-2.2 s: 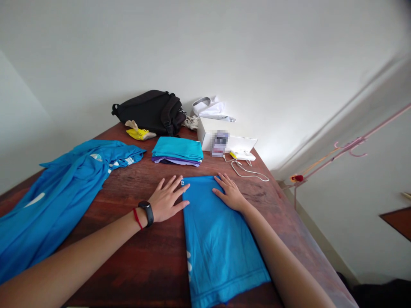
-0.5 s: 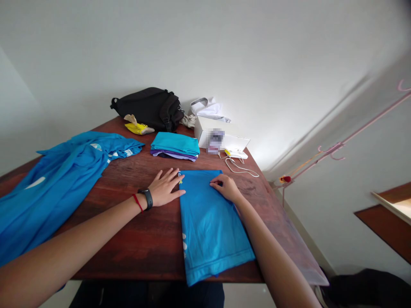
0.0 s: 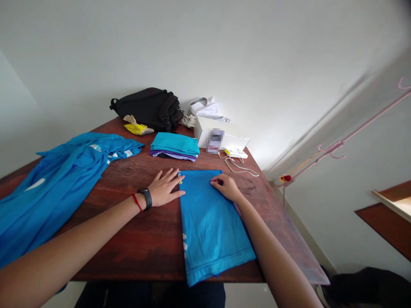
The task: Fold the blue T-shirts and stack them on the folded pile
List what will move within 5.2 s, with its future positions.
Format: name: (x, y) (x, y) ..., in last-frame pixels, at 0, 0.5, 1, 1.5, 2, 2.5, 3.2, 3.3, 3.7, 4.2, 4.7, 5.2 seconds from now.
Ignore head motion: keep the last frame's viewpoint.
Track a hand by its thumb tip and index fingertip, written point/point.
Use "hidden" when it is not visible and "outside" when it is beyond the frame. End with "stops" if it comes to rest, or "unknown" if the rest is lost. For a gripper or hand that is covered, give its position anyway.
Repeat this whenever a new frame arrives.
right hand: (212, 183)/(211, 182) (212, 183)/(211, 182) (213, 182)/(211, 181) (213, 181)/(211, 181) (213, 180)/(211, 181) (213, 180)/(211, 181) (212, 180)/(211, 181) (212, 180)/(211, 182) (212, 180)/(211, 182) (218, 176)/(217, 174) (216, 178)/(215, 174) (214, 179)/(214, 174)

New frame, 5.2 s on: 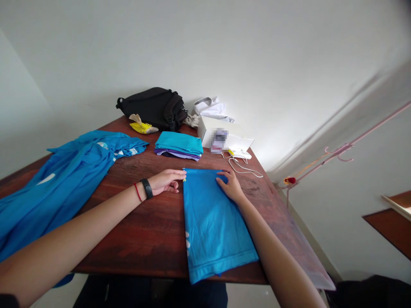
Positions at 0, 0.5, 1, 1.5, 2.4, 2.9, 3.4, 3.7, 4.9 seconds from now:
blue T-shirt: (215, 220) (200, 202) (201, 197) (201, 197) (202, 182) (201, 183) (200, 184) (200, 184) (193, 226)
left hand: (188, 177)/(190, 174) (177, 161)/(180, 159) (204, 236)/(216, 215) (205, 251)/(221, 236) (197, 211)/(203, 211) (202, 217)/(204, 199) (193, 211)/(195, 184) (191, 191)/(191, 188) unknown
right hand: (217, 178)/(217, 174) (211, 185)/(210, 173) (210, 186)/(212, 172) (215, 179)/(210, 172) (198, 234)/(200, 204) (210, 205)/(206, 204) (210, 197)/(212, 202) (215, 197)/(217, 203) (236, 256)/(226, 250)

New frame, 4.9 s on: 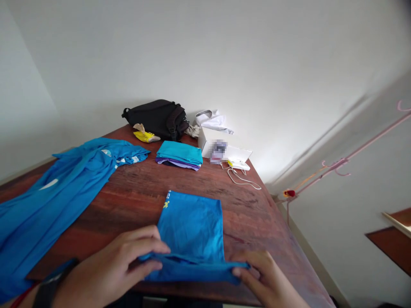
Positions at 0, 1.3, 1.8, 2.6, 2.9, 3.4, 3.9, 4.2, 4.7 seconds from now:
blue T-shirt: (191, 238) (195, 218) stops
right hand: (234, 271)/(224, 265) (218, 198)/(219, 203) (219, 197)/(219, 201) (193, 219)/(196, 196) (195, 215)/(200, 194) (208, 202)/(213, 189) (212, 208)/(207, 206) (201, 242)/(198, 201) (216, 250)/(205, 201)

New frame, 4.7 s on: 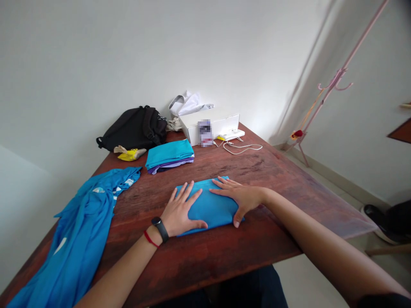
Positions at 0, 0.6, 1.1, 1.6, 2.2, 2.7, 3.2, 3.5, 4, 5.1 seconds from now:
right hand: (237, 229)/(210, 189) (221, 206)/(211, 182) (222, 203)/(213, 182) unknown

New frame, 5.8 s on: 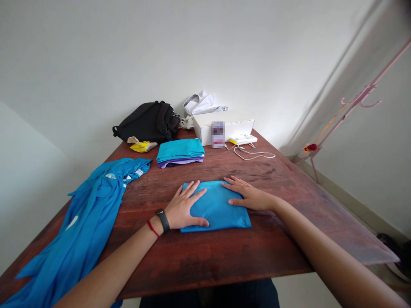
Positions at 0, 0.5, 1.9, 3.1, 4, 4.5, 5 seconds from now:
blue T-shirt: (214, 206) (214, 206) (209, 205) (209, 215) (213, 212) (216, 206) (232, 216)

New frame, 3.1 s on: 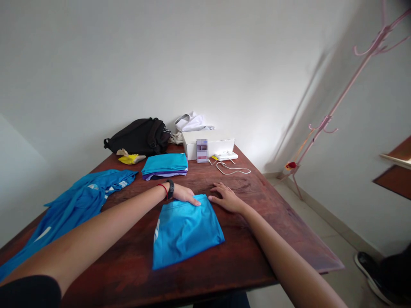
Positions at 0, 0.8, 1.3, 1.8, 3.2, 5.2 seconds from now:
blue T-shirt: (187, 228) (188, 226) (190, 220) (199, 229) (198, 194) (161, 164)
left hand: (202, 207)/(195, 211) (204, 196)/(210, 199) unknown
right hand: (209, 198)/(210, 192) (217, 185)/(206, 189) (212, 200)/(208, 199) (210, 200)/(211, 199) (215, 184)/(206, 192) unknown

